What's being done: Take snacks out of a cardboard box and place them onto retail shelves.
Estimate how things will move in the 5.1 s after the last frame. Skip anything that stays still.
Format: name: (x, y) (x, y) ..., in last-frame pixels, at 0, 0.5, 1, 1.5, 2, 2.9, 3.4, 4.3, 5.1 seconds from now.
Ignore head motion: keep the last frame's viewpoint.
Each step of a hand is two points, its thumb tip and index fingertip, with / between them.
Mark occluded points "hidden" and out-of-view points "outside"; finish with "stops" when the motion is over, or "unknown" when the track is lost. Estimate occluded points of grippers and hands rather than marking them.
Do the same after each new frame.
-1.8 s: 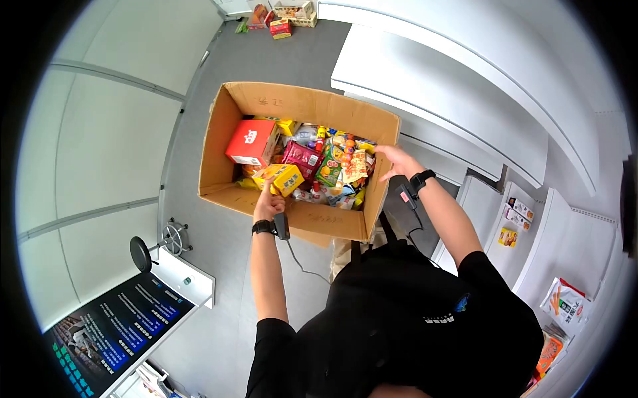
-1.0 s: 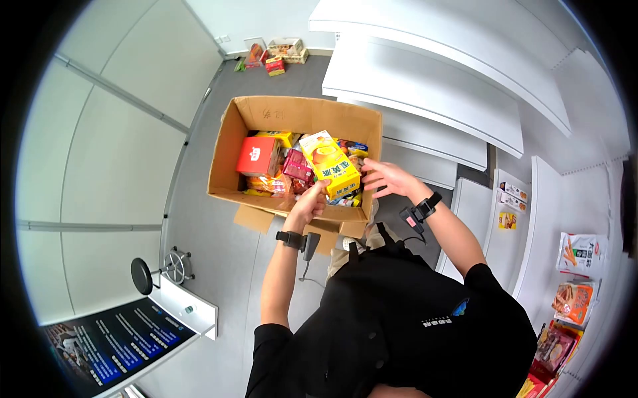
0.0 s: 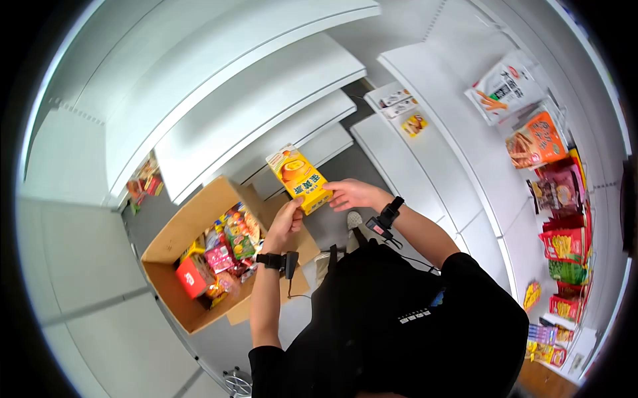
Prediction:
yellow egg-pie snack box: (299, 179) (388, 158) (422, 156) (420, 150) (423, 136) stops
left hand: (300, 199)/(297, 209) (330, 185)/(333, 192) (332, 178)/(336, 183) (330, 184)/(335, 188) (320, 194)/(325, 198) (297, 213)/(302, 214) (285, 248)/(291, 248) (236, 289)/(242, 282) (216, 280)/(223, 277)
right hand: (326, 186)/(326, 196) (400, 168)/(397, 173) (428, 159)/(421, 168) (429, 151)/(422, 156) (434, 138)/(426, 143) (415, 152)/(417, 153) (384, 162)/(388, 164) (277, 193)/(277, 197) (226, 211)/(236, 207)

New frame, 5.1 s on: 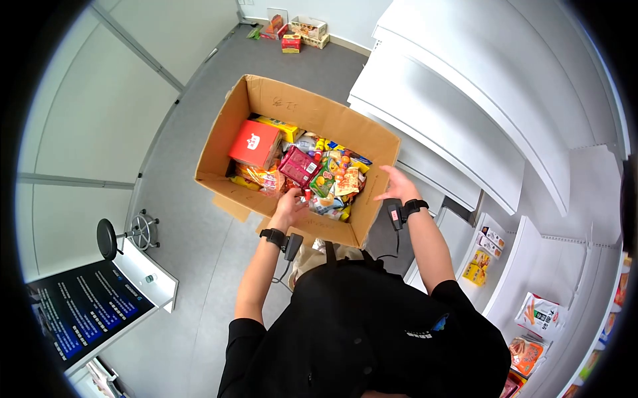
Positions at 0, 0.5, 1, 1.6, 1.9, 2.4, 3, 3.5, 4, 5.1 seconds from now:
yellow egg-pie box with open end: (281, 127) (281, 127) (279, 128) (293, 136) (304, 141) (311, 155) (308, 167) (305, 176) (310, 181) (331, 190)
left hand: (299, 188)/(302, 191) (304, 140)/(304, 148) (294, 128)/(292, 132) (312, 136)/(310, 140) (321, 147)/(318, 150) (328, 169)/(324, 171) (321, 189)/(320, 186) (316, 203)/(318, 199) (310, 223)/(310, 212) (314, 226)/(309, 199)
right hand: (380, 166)/(378, 168) (371, 168)/(378, 173) (373, 170)/(377, 174) (374, 173)/(375, 175) (374, 171)/(378, 175) (374, 171)/(372, 173) (375, 180)/(373, 180) (342, 181)/(341, 185) (396, 146)/(386, 140) (380, 147)/(362, 142)

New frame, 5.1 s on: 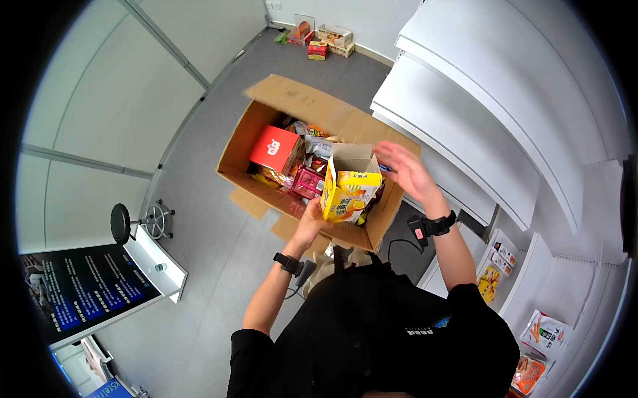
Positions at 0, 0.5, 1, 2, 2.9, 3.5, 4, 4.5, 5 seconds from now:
yellow egg-pie box with open end: (350, 192) (355, 234) (351, 296) (180, 273) (192, 191) (205, 164) (217, 156) (220, 152) (213, 156)
left hand: (330, 225)/(328, 199) (329, 255)/(332, 226) (336, 300)/(338, 273) (192, 281)/(184, 256) (182, 212)/(187, 189) (194, 182)/(201, 165) (206, 170)/(213, 156) (212, 160)/(218, 148) (205, 165)/(211, 156)
right hand: (398, 150)/(382, 145) (371, 261)/(375, 217) (361, 333)/(375, 301) (178, 302)/(175, 272) (243, 142)/(252, 145) (288, 103)/(299, 103) (289, 113)/(295, 116) (279, 113)/(285, 119) (284, 114)/(280, 124)

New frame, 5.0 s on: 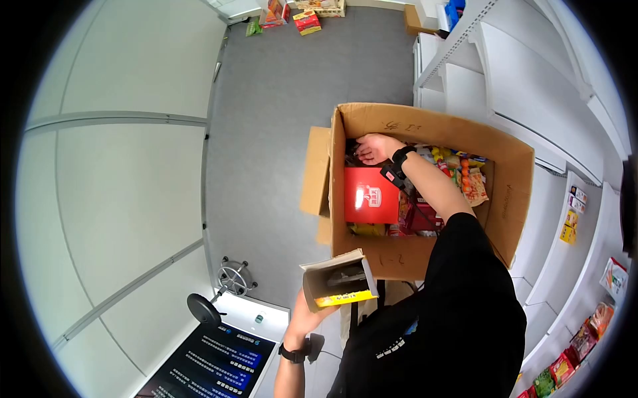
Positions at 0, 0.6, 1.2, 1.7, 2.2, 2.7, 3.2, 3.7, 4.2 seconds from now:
yellow egg-pie box with open end: (339, 284) (362, 323) (348, 349) (349, 361) (354, 368) (437, 376) (485, 387) (512, 374) (549, 351)
silver foil snack packet: hidden (415, 209) (382, 392) outside outside hidden hidden hidden hidden
left hand: (340, 305)/(335, 284) (345, 326)/(331, 303) (336, 342)/(314, 334) (339, 351)/(316, 347) (341, 356)/(321, 353) (412, 371)/(410, 359) (468, 386)/(480, 373) (496, 379)/(509, 365) (537, 354)/(547, 338)
right hand: (357, 141)/(355, 153) (432, 193)/(428, 194) outside/(401, 390) outside outside outside outside/(502, 393) (489, 379)/(498, 364) (526, 360)/(535, 346)

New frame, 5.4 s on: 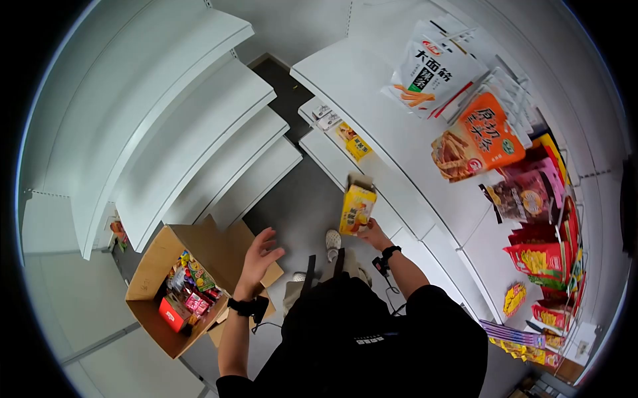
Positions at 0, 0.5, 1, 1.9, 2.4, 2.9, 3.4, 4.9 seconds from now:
yellow egg-pie box with open end: (357, 206) (372, 175) (369, 163) (375, 159) stops
left hand: (281, 252)/(271, 230) (276, 252)/(263, 239) (270, 257)/(257, 246) (262, 268)/(249, 257) (242, 307)/(232, 299) (228, 352)/(225, 345) (218, 360)/(217, 353) (169, 312)/(180, 312)
right hand: (358, 234)/(364, 218) (368, 192)/(368, 189) (372, 170)/(370, 170) (376, 181)/(373, 182) (363, 197)/(360, 198) (302, 224)/(299, 226) (230, 248)/(232, 250) (163, 250)/(178, 243)

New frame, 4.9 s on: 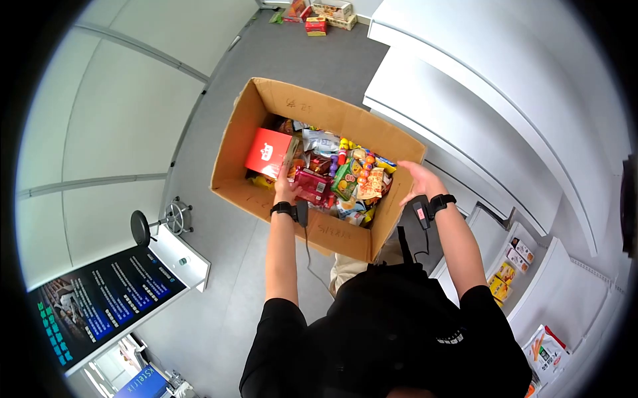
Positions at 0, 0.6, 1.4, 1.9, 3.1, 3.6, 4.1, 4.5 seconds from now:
red snack box with white logo: (270, 153) (274, 146) (340, 176) (375, 236) (469, 327) (470, 333) (469, 332) (471, 326)
left hand: (284, 165)/(285, 171) (272, 157)/(283, 166) (319, 197)/(328, 208) (348, 250)/(349, 248) (440, 304)/(435, 299) (450, 308)/(446, 302) (454, 312)/(450, 303) (453, 313)/(449, 303)
right hand: (399, 161)/(405, 169) (397, 160)/(398, 168) (399, 173)/(396, 169) (411, 261)/(405, 249) (463, 342)/(458, 336) (464, 345)/(459, 339) (464, 344)/(458, 339) (467, 338)/(465, 332)

